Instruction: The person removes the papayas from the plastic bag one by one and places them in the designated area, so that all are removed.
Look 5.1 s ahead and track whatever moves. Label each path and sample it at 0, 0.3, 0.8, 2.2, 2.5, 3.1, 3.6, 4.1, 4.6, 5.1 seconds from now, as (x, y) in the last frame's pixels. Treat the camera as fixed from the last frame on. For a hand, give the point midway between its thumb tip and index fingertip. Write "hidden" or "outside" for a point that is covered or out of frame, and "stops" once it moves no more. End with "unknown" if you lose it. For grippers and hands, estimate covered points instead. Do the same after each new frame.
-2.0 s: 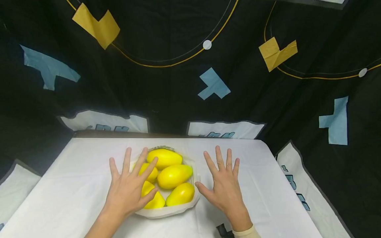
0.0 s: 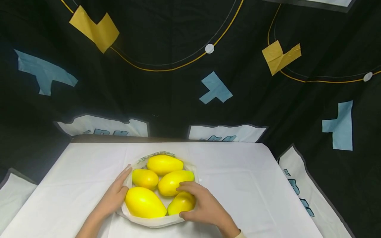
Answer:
small yellow papaya: (181, 204) (181, 205) (179, 209) (185, 188) (190, 179) (199, 169) (210, 165) (215, 168) (219, 173) (220, 176)
right hand: (175, 200) (174, 203) (173, 207) (178, 187) (183, 180) (193, 169) (204, 165) (209, 167) (213, 170) (215, 170)

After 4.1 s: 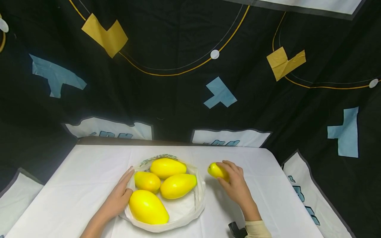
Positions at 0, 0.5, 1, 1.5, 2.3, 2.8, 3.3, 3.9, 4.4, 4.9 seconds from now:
small yellow papaya: (219, 172) (223, 177) (224, 179) stops
green-tipped yellow papaya: (179, 186) (179, 186) (179, 186) (179, 186) (179, 186) (179, 186) (179, 186) (179, 186) (174, 189) (174, 194)
right hand: (213, 170) (217, 174) (218, 174) (218, 175) (217, 166) (207, 165) (194, 168) (174, 177) (170, 187) (169, 192)

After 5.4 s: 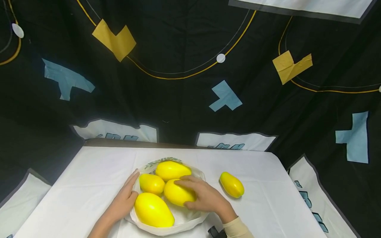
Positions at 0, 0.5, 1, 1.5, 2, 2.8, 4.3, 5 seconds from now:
green-tipped yellow papaya: (180, 193) (188, 184) (201, 176) (214, 170) (229, 168) (245, 171) (254, 179) (259, 184)
right hand: (176, 192) (184, 184) (197, 175) (209, 169) (224, 166) (240, 169) (246, 174) (238, 168)

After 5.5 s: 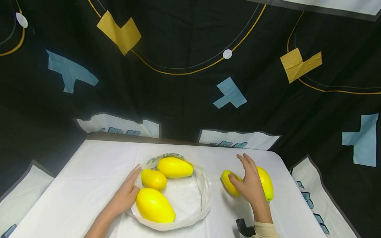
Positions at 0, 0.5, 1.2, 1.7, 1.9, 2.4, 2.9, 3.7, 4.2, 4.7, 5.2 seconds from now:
large yellow papaya: (155, 206) (155, 206) (155, 206) (155, 206) (155, 206) (155, 206) (155, 206) (155, 205) (165, 196) (180, 185) (191, 179)
right hand: (229, 164) (219, 161) (202, 164) (183, 174) (176, 179) (161, 192) (152, 203) (152, 206) (161, 197) (175, 186) (187, 181)

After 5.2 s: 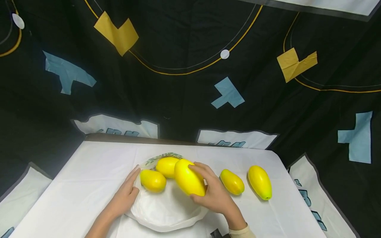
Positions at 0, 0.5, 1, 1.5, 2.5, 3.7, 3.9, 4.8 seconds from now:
large yellow papaya: (190, 178) (203, 174) (216, 171) (233, 169) (260, 171) (281, 182) (281, 184) (281, 193)
right hand: (186, 180) (199, 176) (211, 171) (228, 167) (254, 169) (277, 178) (277, 179) (277, 186)

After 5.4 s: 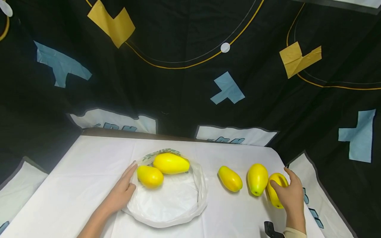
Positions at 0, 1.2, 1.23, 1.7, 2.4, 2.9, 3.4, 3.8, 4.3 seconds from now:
right hand: (273, 174) (241, 157) (240, 157) (228, 156) (211, 157) (200, 158) (193, 158) (187, 158) (179, 160)

